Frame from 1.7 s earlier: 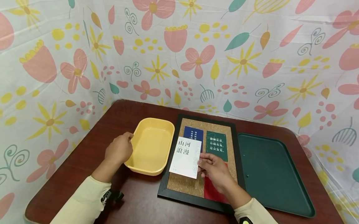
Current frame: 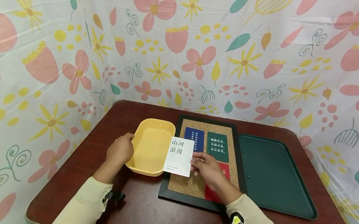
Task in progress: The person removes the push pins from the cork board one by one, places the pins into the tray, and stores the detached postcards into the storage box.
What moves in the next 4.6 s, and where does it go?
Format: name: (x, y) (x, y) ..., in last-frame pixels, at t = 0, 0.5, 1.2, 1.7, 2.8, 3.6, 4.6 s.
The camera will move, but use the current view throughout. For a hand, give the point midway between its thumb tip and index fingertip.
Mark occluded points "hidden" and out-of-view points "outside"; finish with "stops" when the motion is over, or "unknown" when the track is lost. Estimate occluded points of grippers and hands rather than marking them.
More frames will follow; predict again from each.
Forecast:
white postcard with black characters: (179, 157) (176, 156) (172, 155) (170, 154) (166, 153) (161, 153) (152, 149)
right hand: (197, 158) (194, 157) (192, 156) (190, 156) (185, 155) (183, 153) (182, 154)

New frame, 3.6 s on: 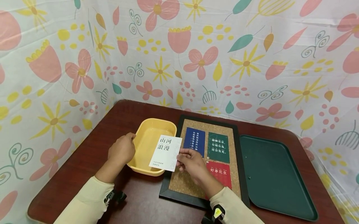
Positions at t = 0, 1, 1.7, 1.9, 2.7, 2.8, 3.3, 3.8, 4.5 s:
white postcard with black characters: (166, 153) (154, 152) stops
left hand: (139, 138) (139, 138) (141, 138) (146, 139) (173, 152) (175, 154) (187, 165) (195, 178) (203, 190)
right hand: (184, 153) (183, 154) (186, 156) (188, 156) (196, 157) (197, 157) (201, 159) (206, 160) (210, 162)

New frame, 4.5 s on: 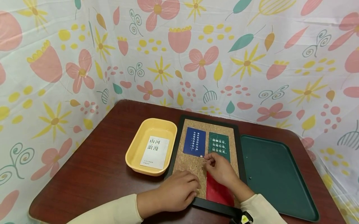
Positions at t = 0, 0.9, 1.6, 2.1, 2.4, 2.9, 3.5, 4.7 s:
left hand: (203, 191) (208, 198) (211, 200) stops

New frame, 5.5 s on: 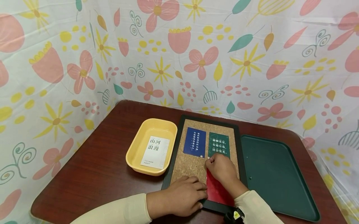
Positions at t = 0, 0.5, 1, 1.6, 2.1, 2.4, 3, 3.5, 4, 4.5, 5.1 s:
small pale push pin: (210, 160) (210, 160) (210, 160) (210, 160) (212, 160) (215, 161) (219, 162) (223, 163) (226, 164) (230, 165) (234, 166)
right hand: (216, 165) (214, 162) (214, 162) (215, 161) (218, 161) (220, 162) (225, 164) (228, 165) (231, 165) (236, 166) (240, 166)

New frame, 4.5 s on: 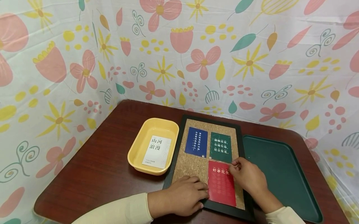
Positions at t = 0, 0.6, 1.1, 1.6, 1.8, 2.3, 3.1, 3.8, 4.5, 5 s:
small pale push pin: (232, 165) (235, 166) (239, 167) (243, 168) (245, 168) (248, 170) (252, 172) hidden hidden (256, 176)
right hand: (238, 166) (242, 167) (244, 168) (249, 170) (251, 171) (254, 172) (258, 174) (255, 175) (246, 181) (243, 184)

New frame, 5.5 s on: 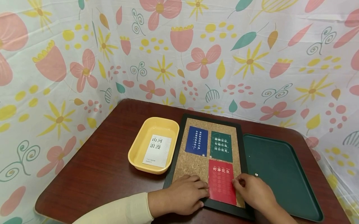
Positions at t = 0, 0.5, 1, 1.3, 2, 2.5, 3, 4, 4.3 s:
red postcard with white characters: (222, 182) (222, 181) (222, 180) (222, 178) (225, 172) (226, 172) (226, 172) (225, 168) (224, 167)
left hand: (212, 201) (212, 201) (212, 201) (212, 201) (202, 171) (180, 148) (154, 134) (142, 137) (142, 138)
right hand: (240, 184) (239, 182) (241, 181) (241, 179) (245, 176) (245, 176) (246, 176) (245, 171) (244, 171)

